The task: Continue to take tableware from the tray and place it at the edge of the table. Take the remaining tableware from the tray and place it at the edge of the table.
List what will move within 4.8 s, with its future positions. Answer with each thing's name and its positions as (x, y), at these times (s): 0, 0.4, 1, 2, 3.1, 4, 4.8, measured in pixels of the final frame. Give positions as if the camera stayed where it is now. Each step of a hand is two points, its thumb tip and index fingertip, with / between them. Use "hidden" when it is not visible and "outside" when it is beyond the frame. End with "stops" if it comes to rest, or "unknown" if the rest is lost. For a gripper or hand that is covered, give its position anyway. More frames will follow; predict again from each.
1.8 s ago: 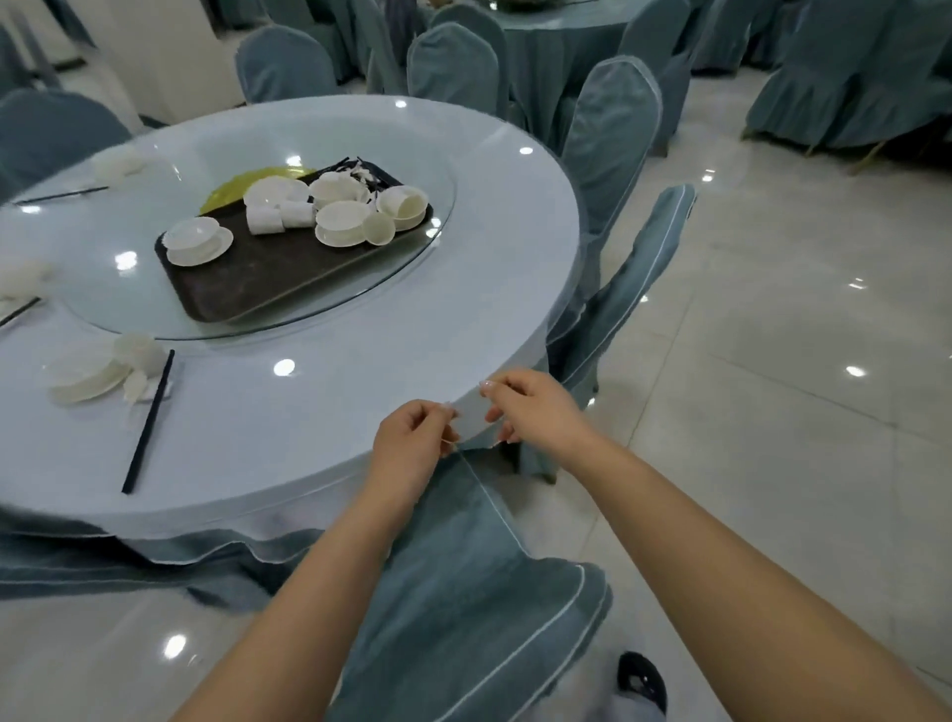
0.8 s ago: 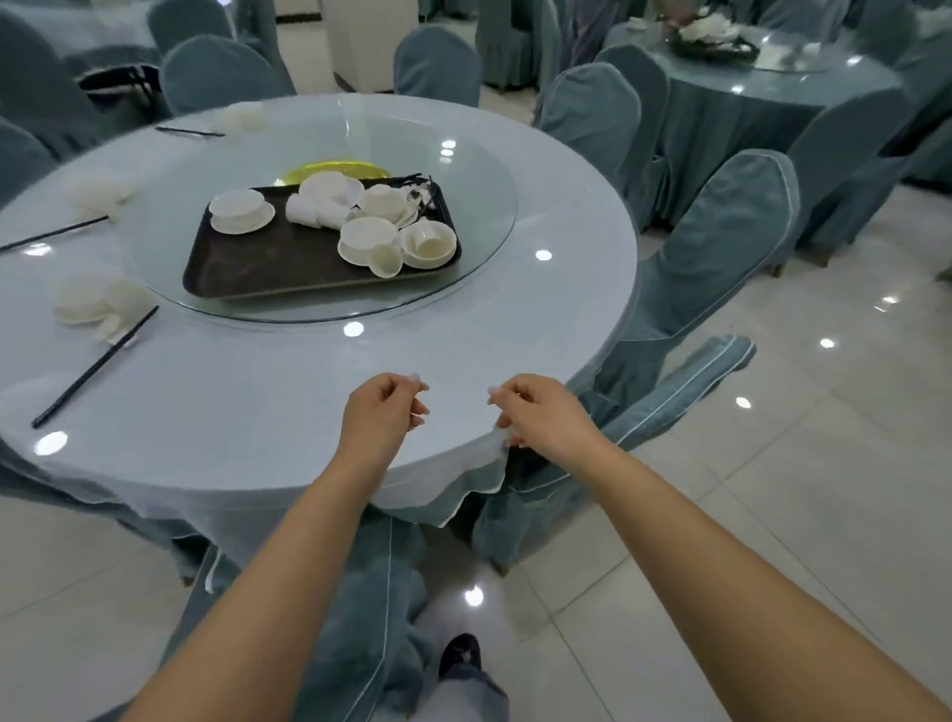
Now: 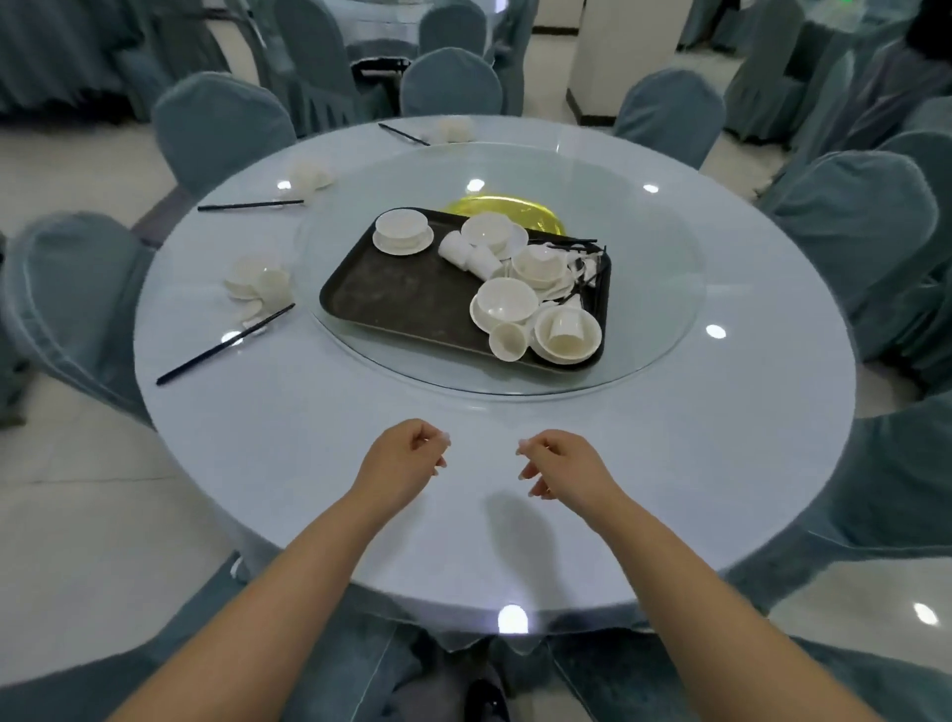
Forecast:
white bowl on saucer: (504, 304) (504, 304) (504, 304) (504, 304) (460, 328) (359, 406) (378, 387)
white teacup: (509, 341) (509, 341) (509, 341) (509, 341) (509, 341) (509, 341) (579, 321)
round glass turntable: (498, 253) (498, 253) (480, 251) (486, 236) (491, 227) (489, 231) (478, 227)
left hand: (442, 433)/(445, 444) (425, 403)/(426, 409) (395, 344)/(399, 351) (474, 321)/(469, 325) (423, 349)/(425, 348) (331, 442)/(326, 437) (361, 353)/(365, 352)
right hand: (526, 441)/(520, 458) (502, 397)/(500, 410) (426, 359)/(435, 356) (481, 360)/(480, 347) (509, 337)/(519, 327) (485, 382)/(494, 350) (539, 338)/(556, 307)

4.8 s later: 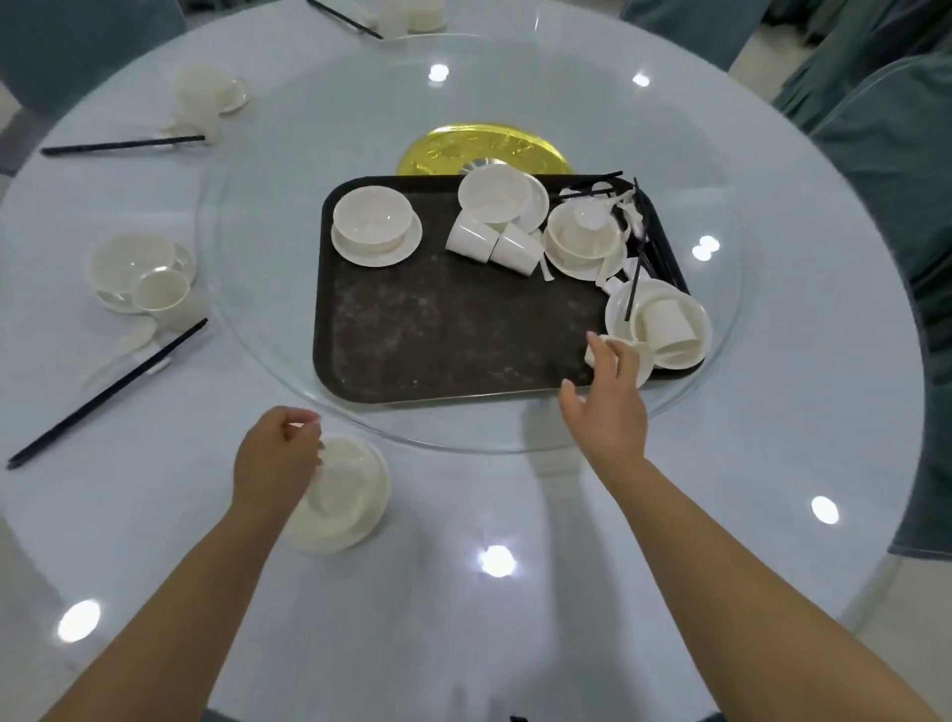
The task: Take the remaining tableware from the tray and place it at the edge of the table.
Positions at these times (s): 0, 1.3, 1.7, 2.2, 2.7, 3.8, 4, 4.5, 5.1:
white teacup: (622, 359) (418, 462) stops
white chopstick rest: hidden hidden hidden (642, 256) (642, 256) (574, 295) (574, 300) (585, 307) (573, 315)
left hand: (310, 426)/(317, 421) (331, 466)/(340, 470) (363, 410)/(370, 412) (465, 370)/(473, 373) (497, 364)/(500, 366) (448, 367)/(454, 366) (448, 368)/(455, 367) (452, 370)/(460, 370) (473, 374)/(477, 370)
right hand: (566, 384)/(589, 337) (403, 488)/(411, 426) (449, 413)/(466, 373) (532, 392)/(560, 369) (578, 347)/(571, 338) (559, 313)/(575, 293) (562, 321)/(576, 298) (576, 304)/(596, 303) (596, 305)/(605, 320)

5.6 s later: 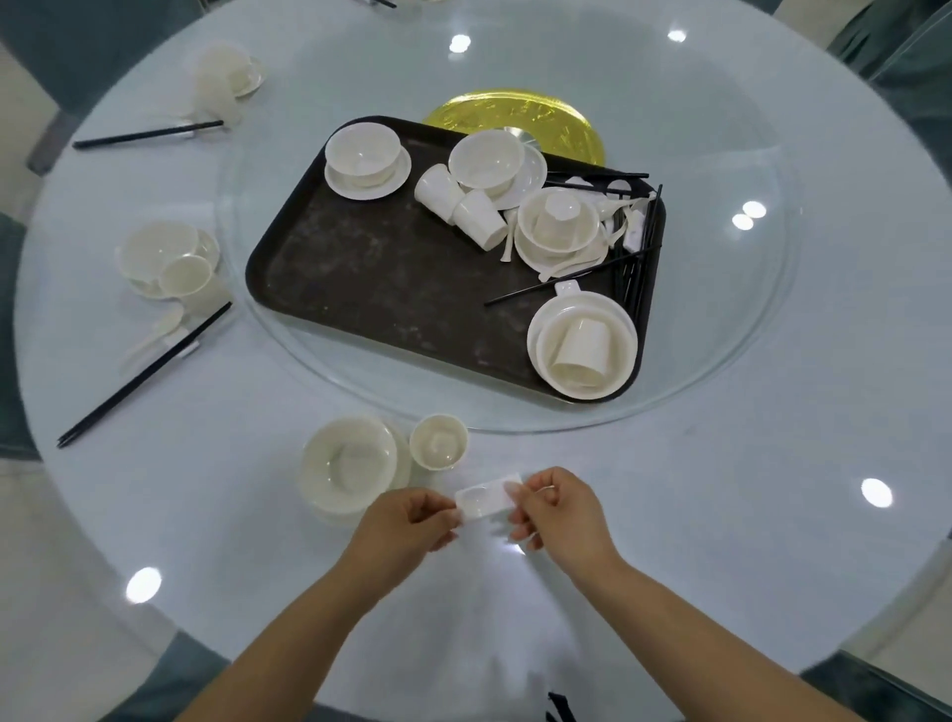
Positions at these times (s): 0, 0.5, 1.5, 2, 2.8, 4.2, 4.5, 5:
white chopstick rest: (488, 497) (455, 514) stops
white soup spoon: (573, 263) (573, 263) (573, 263) (549, 272) (476, 368) (431, 518) stops
left hand: (454, 514)/(457, 517) (434, 551)/(445, 519) (423, 372)/(433, 376) (429, 339)/(437, 340) (456, 374)/(482, 391) (433, 540)/(441, 547) (427, 547)/(436, 572) (390, 458)/(393, 484)
right hand: (510, 483)/(525, 498) (488, 508)/(494, 511) (573, 302)/(566, 305) (577, 271)/(559, 265) (497, 384)/(486, 367) (474, 519)/(474, 494) (474, 520)/(470, 491) (497, 433)/(495, 419)

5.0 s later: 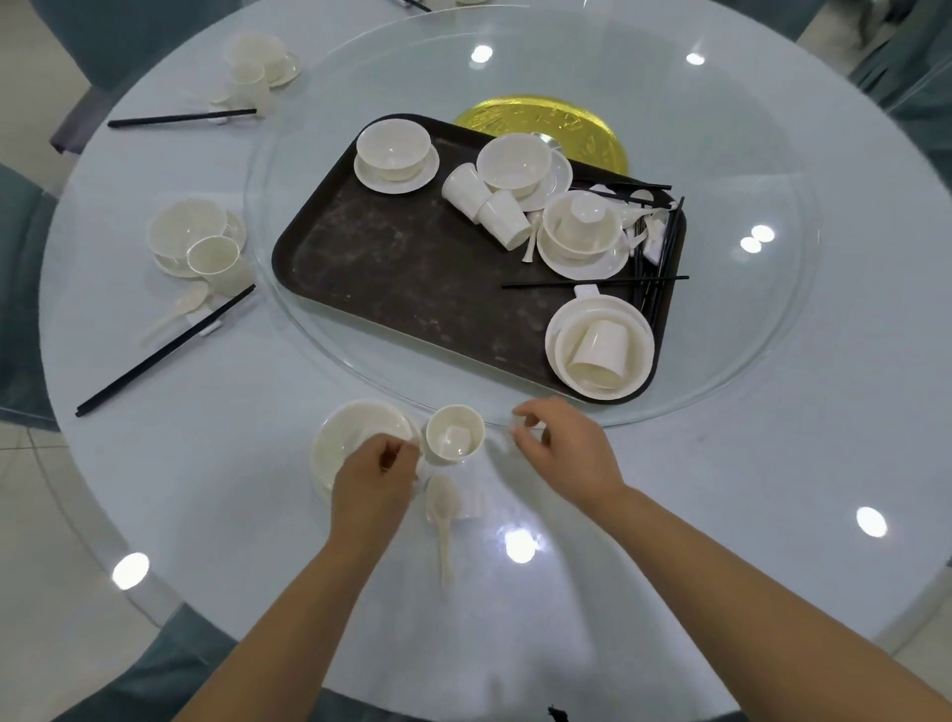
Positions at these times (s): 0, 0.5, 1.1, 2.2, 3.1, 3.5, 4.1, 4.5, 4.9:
pair of black chopsticks: (595, 281) (595, 281) (589, 280) (620, 181) (513, 429) (503, 539) (484, 561) stops
left hand: (408, 443)/(411, 468) (489, 326)/(491, 344) (534, 280)/(530, 272) (561, 288)/(559, 294) (504, 513)/(502, 521) (507, 612)/(498, 616) (497, 620)/(480, 638) (485, 599)/(468, 617) (487, 589)/(470, 604)
right hand: (514, 426)/(513, 412) (635, 307)/(629, 310) (648, 293)/(661, 303) (584, 239)/(595, 253) (504, 434)/(507, 443) (493, 537)/(510, 552) (477, 562)/(492, 576) (475, 552)/(489, 562) (484, 540)/(491, 548)

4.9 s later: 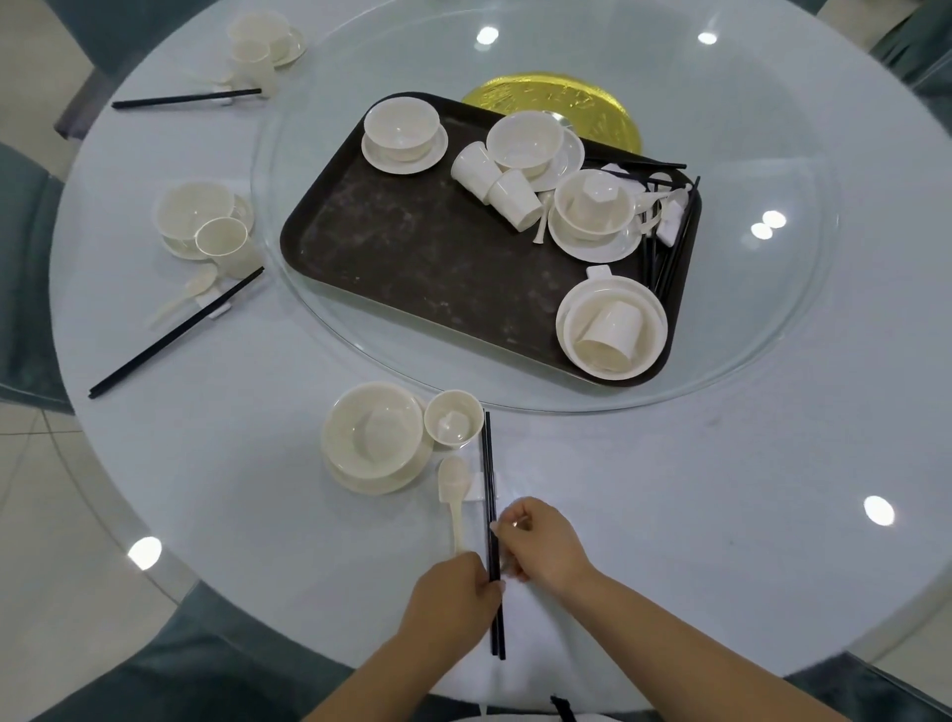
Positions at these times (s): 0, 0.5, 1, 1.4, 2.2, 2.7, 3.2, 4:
round glass turntable: (546, 170) (542, 171) (537, 172) (536, 172) (536, 173) (531, 168) (519, 167) (519, 167)
left hand: (500, 569)/(483, 584) (503, 498)/(495, 517) (524, 569)/(532, 549) (510, 559)/(504, 555) (515, 556)/(514, 538) (533, 544)/(538, 511) (576, 543)/(575, 513) (926, 713)/(892, 696)
right hand: (496, 522)/(503, 529) (557, 450)/(556, 392) (573, 453)/(580, 394) (590, 453)/(607, 393) (608, 451)/(628, 391) (622, 441)/(639, 387) (661, 492)/(688, 440) outside/(949, 631)

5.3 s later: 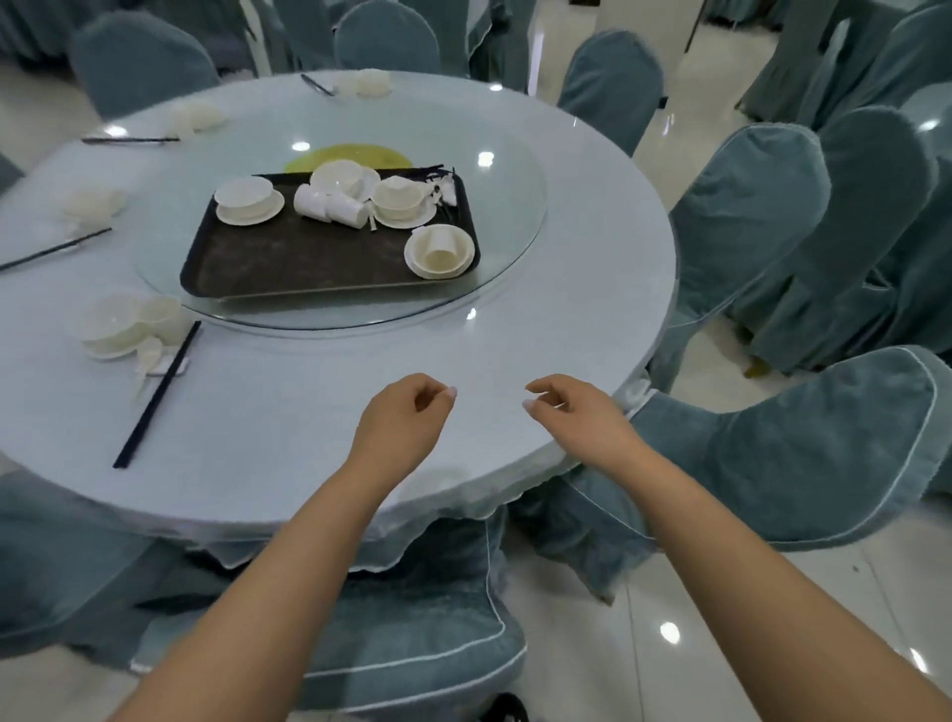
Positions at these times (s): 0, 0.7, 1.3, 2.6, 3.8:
white bowl, saucer and cup stack: (439, 250) (439, 250) (439, 250) (438, 257) (392, 288)
left hand: (448, 384)/(447, 402) (426, 346)/(429, 360) (493, 318)/(497, 328) (420, 258)/(397, 260) (361, 267)/(353, 274)
right hand: (526, 396)/(525, 385) (487, 335)/(483, 333) (539, 292)/(531, 297) (467, 237)/(467, 230) (421, 259)/(412, 259)

